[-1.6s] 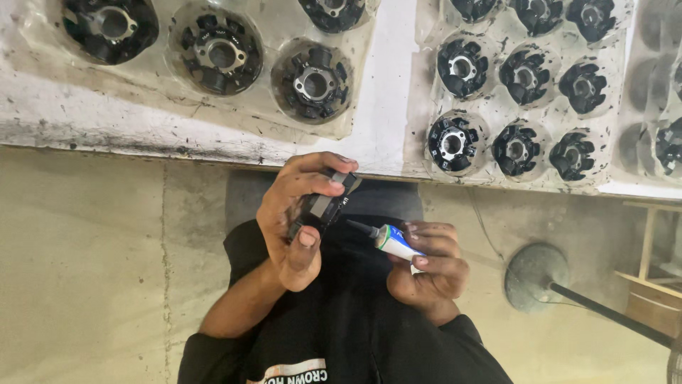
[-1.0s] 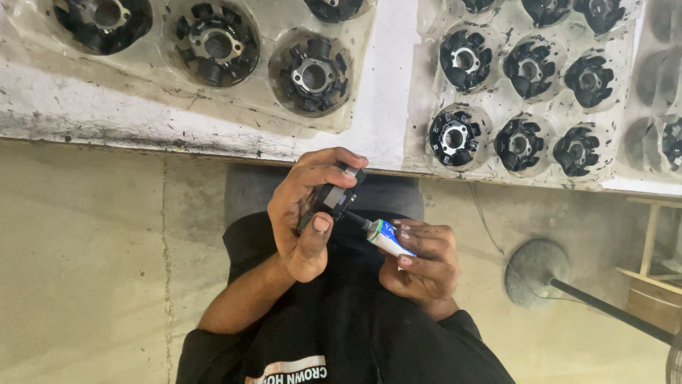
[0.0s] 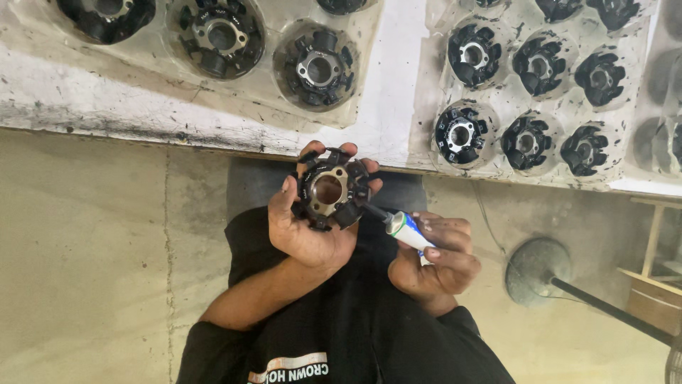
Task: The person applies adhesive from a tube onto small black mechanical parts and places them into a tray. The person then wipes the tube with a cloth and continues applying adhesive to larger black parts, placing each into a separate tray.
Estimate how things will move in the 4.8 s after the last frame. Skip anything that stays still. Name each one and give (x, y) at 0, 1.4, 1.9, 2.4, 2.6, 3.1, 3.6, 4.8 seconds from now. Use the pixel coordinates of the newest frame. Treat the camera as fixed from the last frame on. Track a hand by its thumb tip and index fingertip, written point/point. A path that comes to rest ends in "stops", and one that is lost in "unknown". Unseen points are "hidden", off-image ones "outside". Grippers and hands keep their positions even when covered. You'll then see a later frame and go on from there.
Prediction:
white and blue adhesive tube: (408, 231) (418, 244) (399, 227) (413, 222) (417, 224) (434, 219) (386, 236) (385, 239)
black round stator with metal hub: (330, 190) (305, 160) hidden hidden hidden hidden hidden hidden
black round stator with metal hub: (319, 69) (319, 69) (319, 69) (319, 69) (319, 69) (323, 214) (298, 195) (320, 197)
left hand: (283, 183)/(320, 144) (242, 144)/(298, 117) unknown
right hand: (402, 228)/(437, 249) (415, 243)/(448, 260) (394, 229)/(427, 239) (408, 223)/(439, 231) (412, 229)/(445, 236) (433, 225)/(461, 222) (385, 235)/(415, 247) (382, 247)/(402, 255)

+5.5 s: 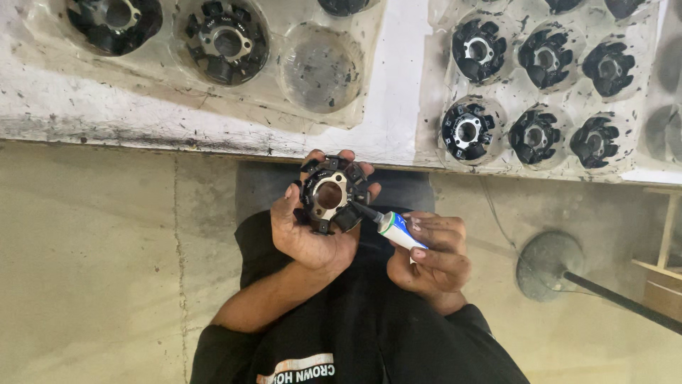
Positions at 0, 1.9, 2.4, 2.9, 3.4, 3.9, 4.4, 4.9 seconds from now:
white and blue adhesive tube: (400, 231) (409, 228) (434, 218) (400, 215) (395, 239) (391, 242) (393, 245) (407, 247)
black round stator with metal hub: (331, 194) (323, 76) stops
black round stator with metal hub: (343, 2) outside (353, 203) (317, 170) (336, 201) (341, 200) (335, 203) (328, 204)
left hand: (288, 191)/(320, 152) (371, 8)/outside (372, 248)/(341, 202) (269, 178)/(310, 123) (325, 228)/(340, 185) (330, 225)/(346, 185) (305, 219)/(327, 185) (280, 205)/(311, 161)
right hand: (392, 231)/(425, 247) (411, 230)/(439, 239) (431, 228)/(454, 223) (395, 226)/(425, 219) (391, 241)/(422, 249) (388, 248)/(407, 257) (395, 250)/(410, 261) (394, 251)/(435, 263)

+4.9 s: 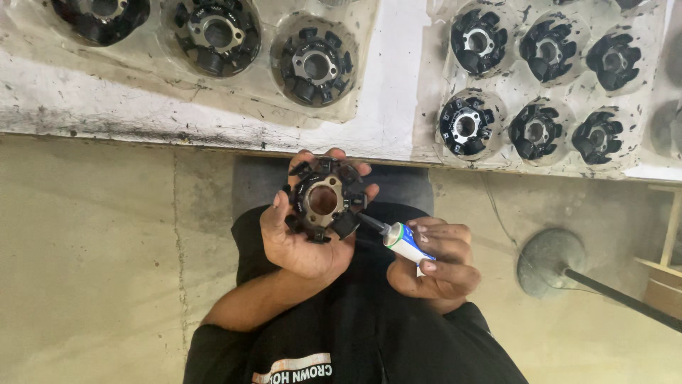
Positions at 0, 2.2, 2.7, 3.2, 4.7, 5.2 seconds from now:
white and blue adhesive tube: (405, 243) (417, 216) (438, 217) (439, 207) (397, 241) (401, 239)
black round stator with metal hub: (325, 199) outside stops
black round stator with metal hub: hidden hidden outside (340, 133) (348, 191) (344, 184)
right hand: (393, 247)/(433, 259) (412, 220)/(442, 228) (435, 224)/(464, 229) (440, 220)/(464, 213) (392, 244)/(412, 258) (398, 237)/(425, 256)

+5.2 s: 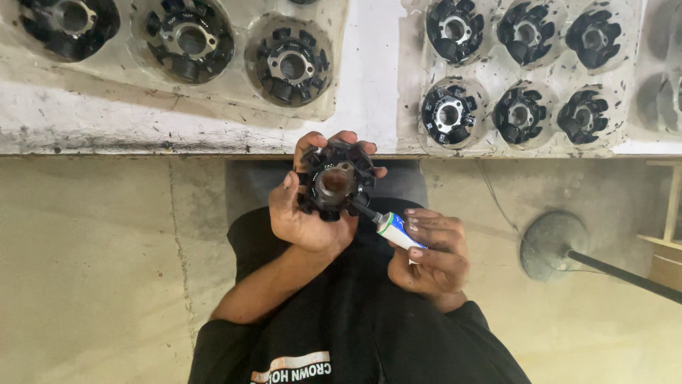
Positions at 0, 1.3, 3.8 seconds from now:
white and blue adhesive tube: (397, 233) (396, 224) (456, 199)
left hand: (288, 179)/(322, 143) (290, 166)/(328, 143) outside
right hand: (395, 231)/(422, 247) (391, 226)/(420, 240) (453, 207)/(479, 213)

